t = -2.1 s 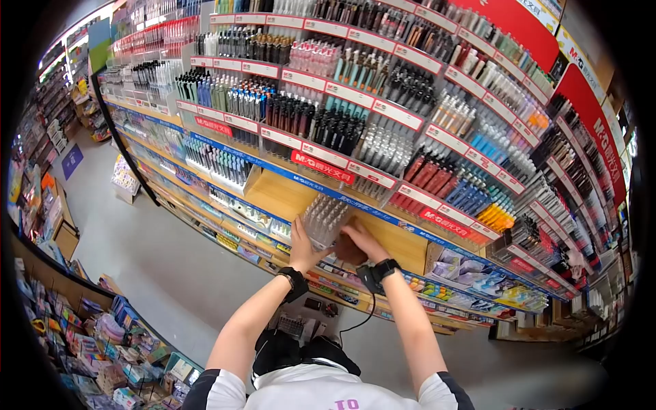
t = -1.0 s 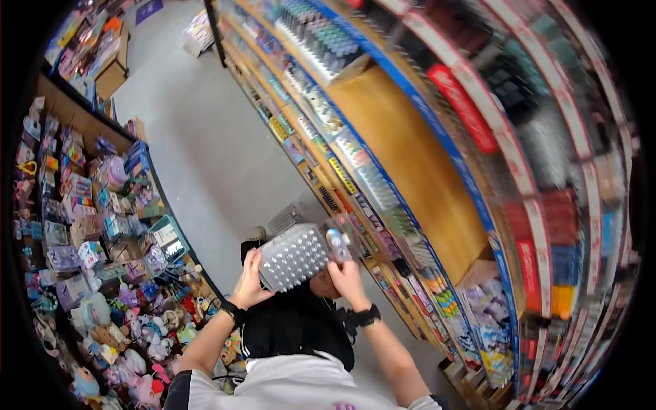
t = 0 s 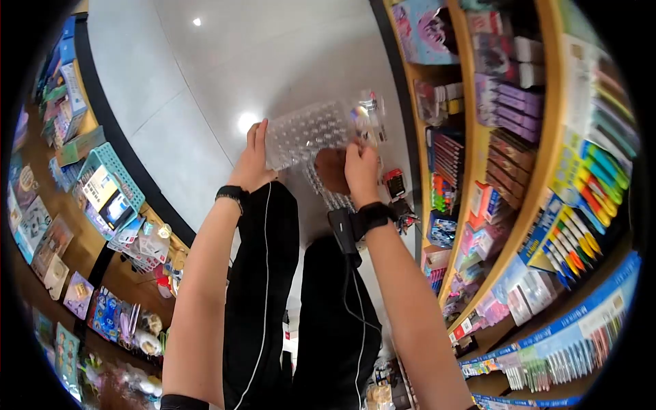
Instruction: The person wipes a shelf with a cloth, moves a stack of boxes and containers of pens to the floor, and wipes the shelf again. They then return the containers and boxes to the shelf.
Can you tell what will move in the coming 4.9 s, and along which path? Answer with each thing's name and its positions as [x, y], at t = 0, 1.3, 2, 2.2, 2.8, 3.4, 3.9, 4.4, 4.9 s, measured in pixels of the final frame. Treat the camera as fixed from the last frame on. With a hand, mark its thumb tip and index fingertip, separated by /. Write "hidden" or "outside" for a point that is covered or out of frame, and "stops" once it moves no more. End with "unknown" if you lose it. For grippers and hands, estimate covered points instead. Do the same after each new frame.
brown cleaning cloth: [331, 169] hidden hidden hidden hidden hidden outside outside [253, 257]
clear plastic pen container: [308, 135] [331, 137] stops
white display box of pastel pens with blue label: hidden hidden hidden hidden hidden hidden outside outside [208, 184]
left hand: [273, 167]/[264, 118] [254, 328]/[247, 297] unknown

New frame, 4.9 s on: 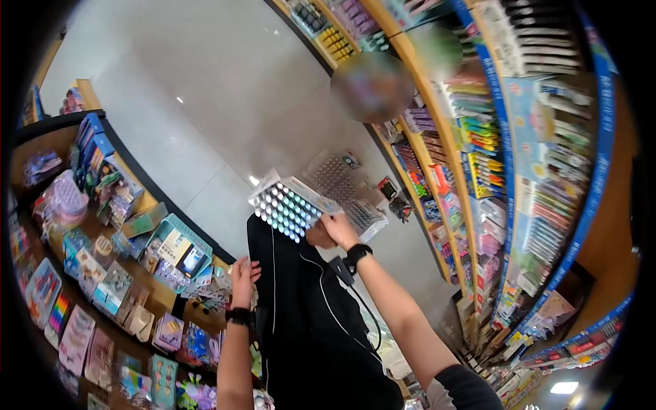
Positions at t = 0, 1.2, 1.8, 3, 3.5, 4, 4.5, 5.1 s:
brown cleaning cloth: [319, 237] [319, 198] [509, 327] [634, 175] [566, 360] outside [297, 247] [272, 134]
white display box of pastel pens with blue label: [288, 208] [300, 147] stops
white display box of pastel pens with green label: hidden hidden hidden hidden hidden outside [246, 196] [255, 119]
left hand: [247, 263]/[247, 257] [243, 260]/[243, 258] [321, 386]/[307, 365] unknown
right hand: [322, 215]/[320, 209] [325, 179]/[321, 178] [540, 312]/[511, 307] unknown

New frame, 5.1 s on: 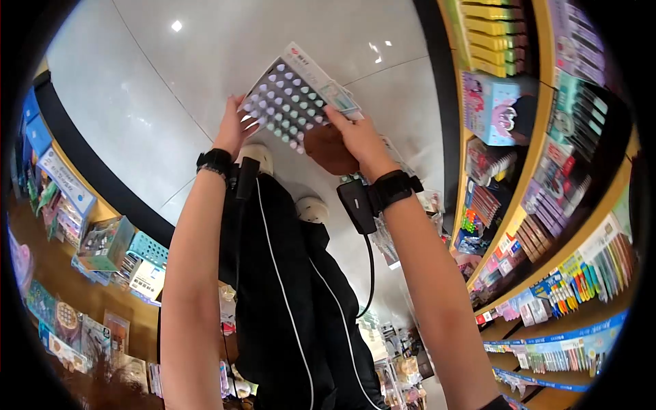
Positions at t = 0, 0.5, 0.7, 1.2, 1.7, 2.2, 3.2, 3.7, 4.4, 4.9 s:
brown cleaning cloth: [329, 150] [354, 286] outside hidden hidden hidden [539, 358] hidden hidden [550, 357]
white display box of pastel pens with green label: [292, 100] [300, 114] stops
left hand: [229, 94]/[244, 95] [190, 227]/[194, 212] [154, 371]/[165, 358] unknown
right hand: [329, 107]/[326, 112] [406, 246]/[364, 242] outside/[424, 381] unknown

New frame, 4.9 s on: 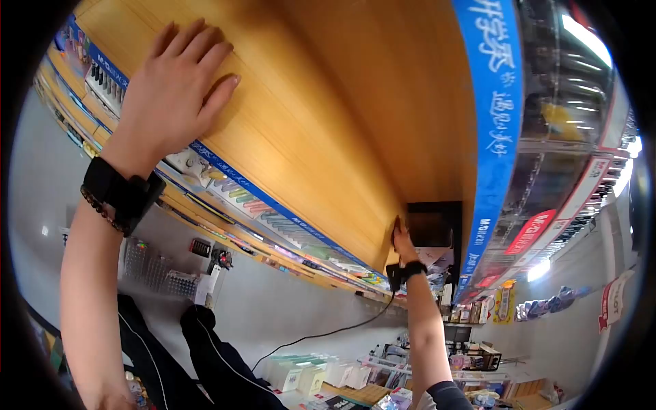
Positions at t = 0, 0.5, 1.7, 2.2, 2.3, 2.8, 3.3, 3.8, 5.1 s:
brown cleaning cloth: [397, 230] [330, 106] [383, 220] [391, 244] [396, 256] [387, 234] [373, 203] outside [378, 182]
left hand: [220, 76]/[216, 43] [214, 68]/[224, 28] [230, 73]/[241, 38] [211, 70]/[232, 30] [233, 74]/[254, 33] [230, 63]/[228, 13] unknown
right hand: [394, 221]/[396, 213] [337, 116]/[332, 102] [377, 230]/[374, 219] [387, 258]/[391, 241] [396, 261]/[401, 250] [221, 77]/[219, 38] [372, 206]/[377, 191] outside [379, 175]/[380, 175]

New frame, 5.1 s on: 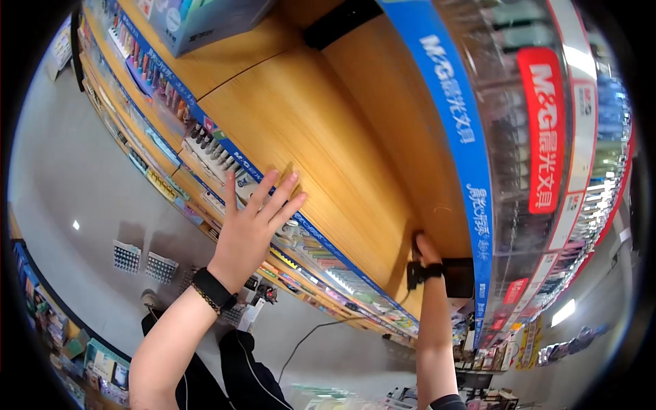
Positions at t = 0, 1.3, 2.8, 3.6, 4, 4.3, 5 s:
brown cleaning cloth: [417, 243] [413, 79] [431, 215] [372, 77] [414, 162] [444, 208] hidden
left hand: [263, 220]/[301, 194] [271, 214]/[297, 200] [266, 196]/[297, 188] [275, 208]/[294, 200] [272, 205]/[296, 192] [262, 199]/[297, 187] [224, 330]/[221, 307]
right hand: [418, 238]/[419, 237] [408, 104]/[391, 78] [429, 210]/[430, 209] [376, 102]/[361, 83] [421, 187]/[406, 170] [443, 229]/[438, 212] [419, 318]/[430, 300]

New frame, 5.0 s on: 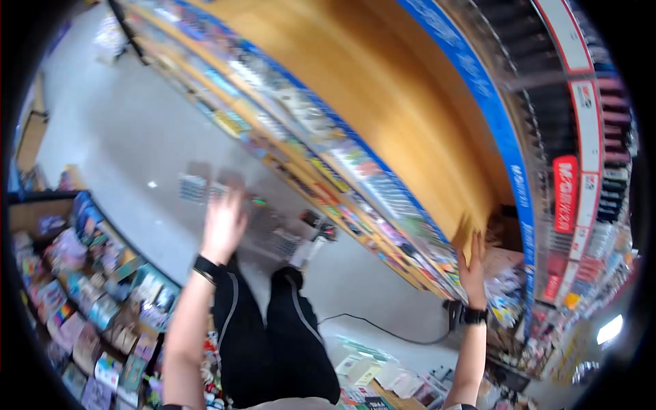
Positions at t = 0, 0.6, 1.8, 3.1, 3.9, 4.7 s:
white display box of pastel pens with blue label: [222, 198] [222, 198] [222, 198] [219, 197] [193, 199] [230, 117]
white display box of pastel pens with green label: [193, 188] [193, 188] [193, 188] [194, 194] [167, 206] [144, 81]
left hand: [242, 214]/[241, 189] [145, 249]/[149, 264] [143, 234]/[144, 227] [182, 190]/[186, 178] [153, 200]/[159, 191] [116, 81]/[128, 88]
right hand: [461, 253]/[476, 231] [405, 239]/[448, 230] [221, 242]/[224, 247] [233, 205]/[236, 196] [216, 208]/[213, 194] [295, 154]/[305, 126]

